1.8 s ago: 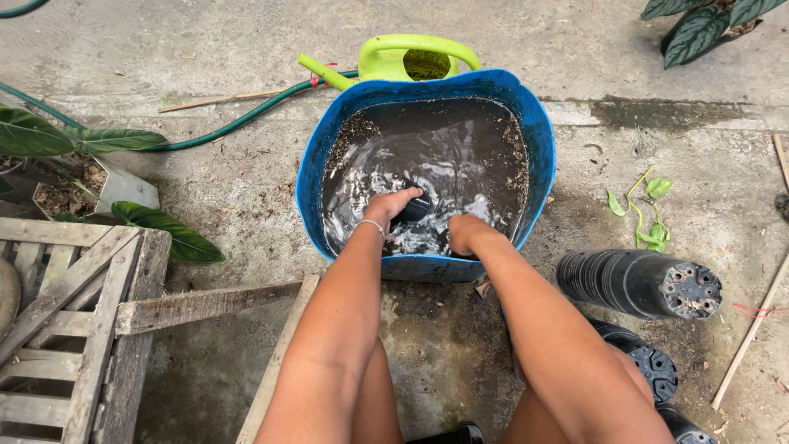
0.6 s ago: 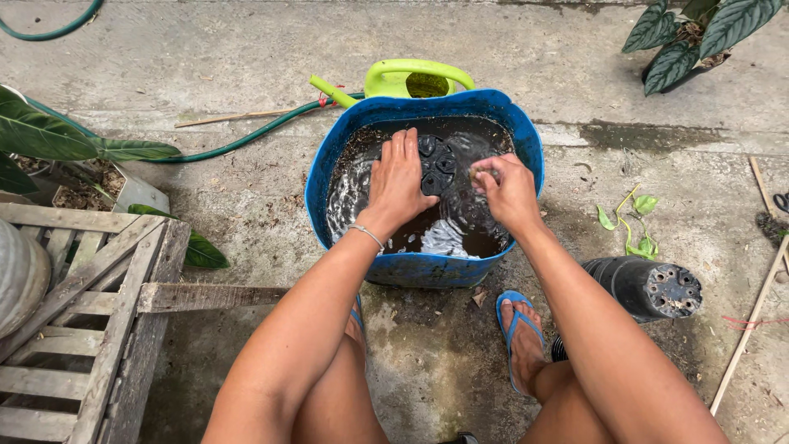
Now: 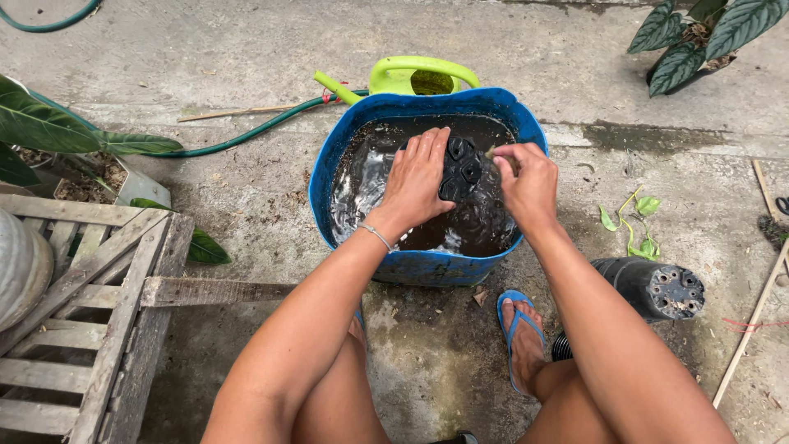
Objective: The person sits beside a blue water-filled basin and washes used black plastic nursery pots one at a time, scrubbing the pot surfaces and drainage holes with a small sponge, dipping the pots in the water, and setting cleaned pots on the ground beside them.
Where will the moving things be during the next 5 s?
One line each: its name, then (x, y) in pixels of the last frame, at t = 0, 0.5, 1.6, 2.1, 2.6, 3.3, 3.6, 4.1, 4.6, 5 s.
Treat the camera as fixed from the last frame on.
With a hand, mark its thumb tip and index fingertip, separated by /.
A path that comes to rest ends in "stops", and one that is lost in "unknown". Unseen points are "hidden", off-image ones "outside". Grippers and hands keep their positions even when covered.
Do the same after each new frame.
black plastic nursery pot: (456, 169) (470, 187) (468, 193) (470, 192) (451, 179) (414, 146) (411, 145) (397, 140) (433, 142) (409, 143)
small yellowish sponge: (493, 154) (500, 154) hidden hidden hidden hidden hidden (472, 166) (459, 183) (449, 196)
left hand: (450, 208)/(445, 128) (457, 227)/(471, 131) (454, 230)/(467, 134) (454, 230)/(468, 133) (450, 177)/(402, 125) (358, 115)/(402, 112) (354, 113)/(395, 108) (339, 112)/(381, 104) (377, 115)/(421, 117) (360, 114)/(395, 115)
right hand: (495, 159)/(494, 152) (505, 157)/(504, 150) (481, 175)/(486, 172) (524, 159)/(526, 160) (534, 164)/(519, 177) (487, 165)/(497, 193) (494, 148)/(496, 181) (468, 172)/(471, 154) (423, 191)/(420, 184) (440, 203)/(438, 200)

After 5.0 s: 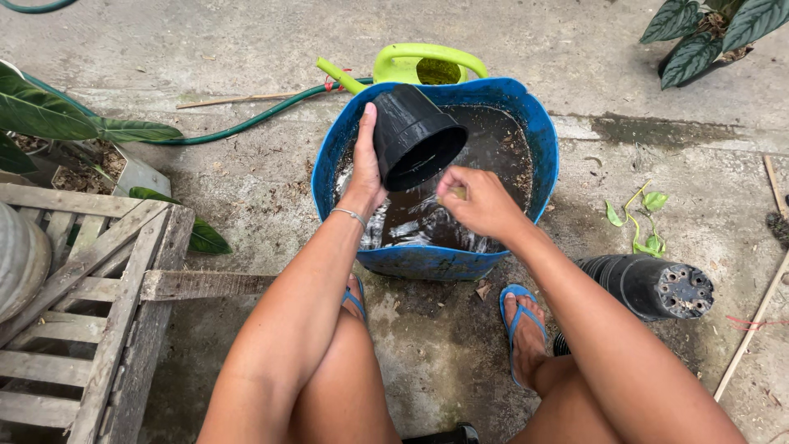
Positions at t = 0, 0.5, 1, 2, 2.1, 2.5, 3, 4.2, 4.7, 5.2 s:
black plastic nursery pot: (415, 136) (442, 167) (431, 196) (444, 149) (449, 136) (611, 149) (725, 404) (637, 373) stops
left hand: (367, 105)/(401, 106) (440, 154)/(391, 133) (441, 194)/(402, 197) (470, 183)/(423, 125) (478, 173)/(435, 105) (484, 172)/(465, 115) (478, 177)/(460, 134) (425, 228)/(401, 205) (420, 240)/(410, 234) (446, 202)/(449, 208)
right hand: (446, 198)/(444, 195) (468, 221)/(486, 223) (462, 237)/(473, 231) (465, 189)/(499, 122) (471, 180)/(495, 114) (633, 175)/(716, 160) (727, 421)/outside (469, 231)/(476, 229) (457, 264)/(454, 236) (480, 265)/(475, 242)

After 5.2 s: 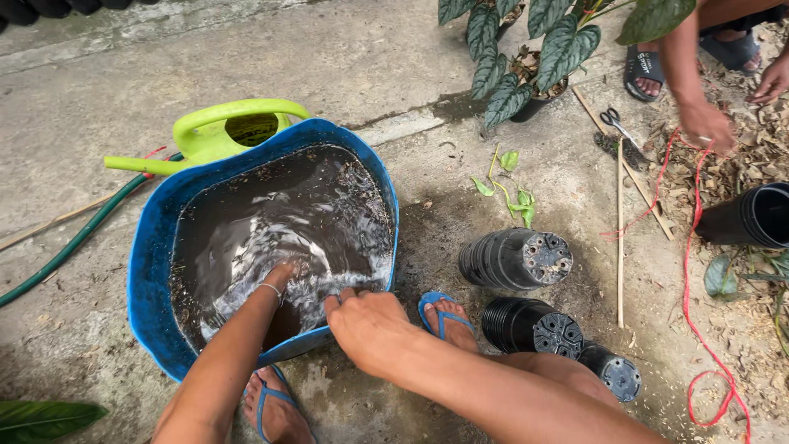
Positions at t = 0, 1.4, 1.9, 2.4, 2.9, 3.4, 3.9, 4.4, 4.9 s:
black plastic nursery pot: hidden (387, 297) (354, 304) (369, 296) (387, 287) (346, 302) (322, 304) (267, 324) (259, 321)
black plastic nursery pot: hidden (298, 269) (287, 273) (289, 265) (294, 254) (290, 269) (270, 282) (247, 285) (246, 293)
left hand: (321, 250)/(328, 253) (304, 275)/(308, 275) (297, 278)/(294, 278) (291, 274)/(292, 274) (292, 255)/(299, 260) (300, 272)/(298, 275) (280, 288)/(272, 290) (276, 286)/(267, 288) (273, 290)/(265, 295)
right hand: (355, 333)/(343, 309) (330, 335)/(322, 330) (334, 326)/(328, 323) (327, 330)/(322, 329) (318, 315)/(324, 280) (315, 287)/(355, 235) (291, 308)/(343, 242) (277, 310)/(323, 243) (285, 302)/(316, 246)

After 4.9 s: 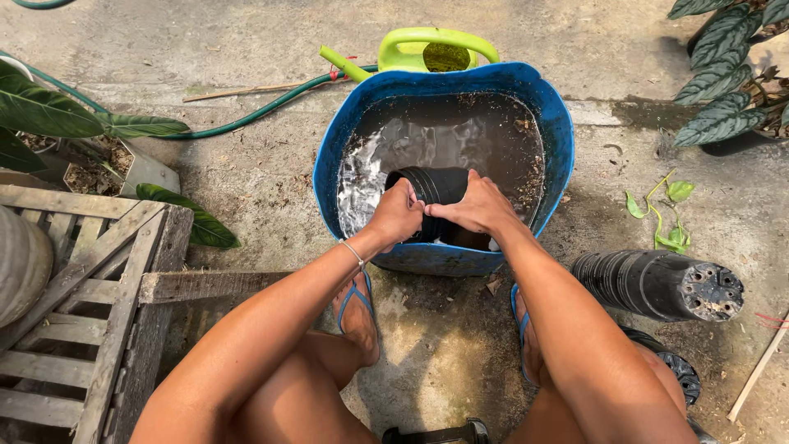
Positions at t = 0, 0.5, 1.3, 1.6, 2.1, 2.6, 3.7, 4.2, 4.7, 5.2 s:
black plastic nursery pot: (444, 201) (464, 186) (416, 129) stops
black plastic nursery pot: (402, 191) (408, 193) (400, 192) (398, 192) (450, 188) (488, 168) (451, 207) (458, 180) (467, 180) (459, 137)
small yellowish sponge: hidden hidden hidden (461, 219) (488, 192) (520, 159) (473, 208) (484, 183) (501, 133) (447, 172)
left hand: (424, 199)/(416, 200) (384, 192)/(375, 193) (367, 158)/(367, 179) (416, 180)/(397, 189) (413, 137)/(426, 166) (490, 204)/(460, 134) (442, 181)/(447, 200) (441, 165)/(450, 169) (439, 132)/(458, 145) (416, 111)/(447, 116)
right hand: (430, 213)/(470, 180) (467, 186)/(508, 170) (467, 228)/(470, 220) (460, 219)/(472, 227) (489, 193)/(471, 190) (519, 157)/(504, 164) (472, 222)/(473, 213) (492, 180)/(483, 178) (511, 139)/(505, 124) (457, 179)/(445, 161)

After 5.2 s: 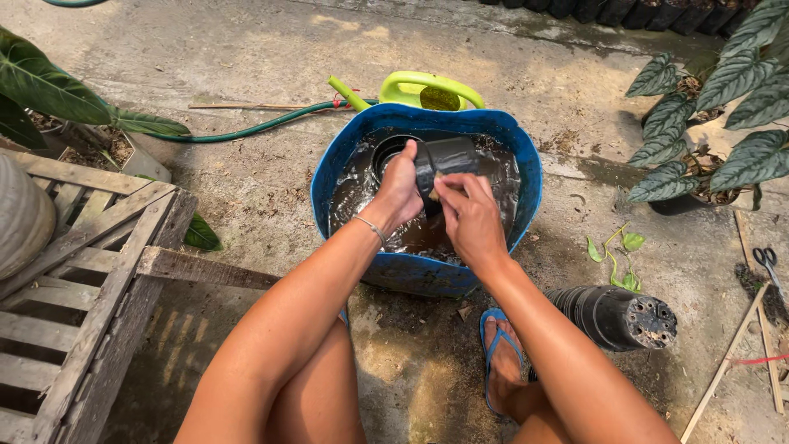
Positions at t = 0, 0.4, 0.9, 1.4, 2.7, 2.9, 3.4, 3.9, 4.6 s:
black plastic nursery pot: (446, 168) (464, 195) (470, 179) (495, 208) (453, 137) (458, 133) (453, 140) (451, 129) (427, 150)
small yellowish sponge: (435, 192) (465, 173) (448, 184) (500, 160) (481, 182) (439, 187) (500, 165) (450, 183) (481, 148)
left hand: (411, 141)/(438, 148) (448, 145)/(471, 169) (422, 137)/(461, 142) (477, 163)/(499, 169) (403, 134)/(428, 130) (401, 140)/(428, 142) (405, 135)/(429, 131) (405, 132)/(433, 131) (389, 136)/(410, 136)
right hand: (443, 200)/(434, 183) (474, 175)/(471, 168) (454, 195)/(456, 183) (503, 158)/(506, 152) (485, 180)/(488, 172) (447, 192)/(452, 184) (502, 168)/(504, 167) (458, 181)/(466, 185) (484, 161)/(486, 161)

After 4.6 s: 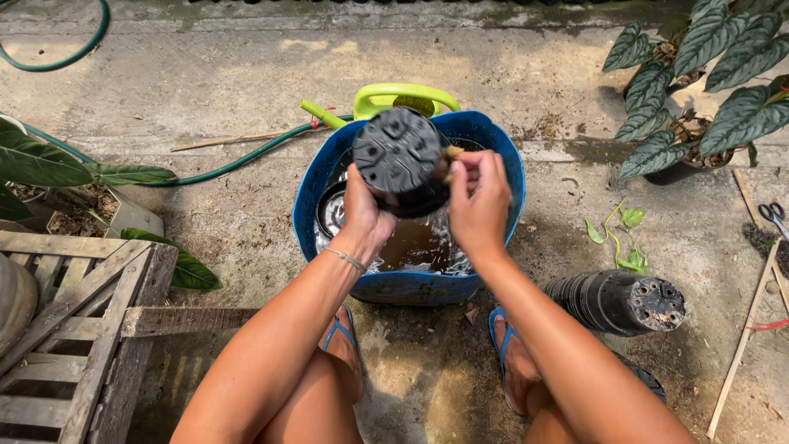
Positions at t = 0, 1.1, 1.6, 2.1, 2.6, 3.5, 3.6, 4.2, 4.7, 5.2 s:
black plastic nursery pot: (402, 160) (455, 226) (475, 214) (455, 207) (448, 210) (431, 164) (429, 161) (470, 208) (424, 151) (435, 177)
small yellowish sponge: (452, 153) (447, 191) (509, 166) (442, 179) (447, 168) (414, 210) (417, 212) (473, 164) (447, 194) (481, 153)
left hand: (361, 153)/(382, 149) (434, 173)/(429, 196) (440, 164)/(433, 192) (437, 169)/(437, 190) (439, 181)/(458, 187) (385, 153)/(411, 148) (382, 154)/(409, 148) (456, 187)/(462, 198) (384, 165)/(398, 153) (393, 167)/(407, 164)
right hand: (458, 165)/(460, 165) (462, 193)/(456, 180) (504, 171)/(504, 165) (447, 195)/(450, 183) (456, 182)/(455, 169) (426, 222)/(427, 214) (431, 218)/(432, 211) (482, 175)/(482, 173) (454, 199)/(462, 196) (488, 161)/(493, 165)

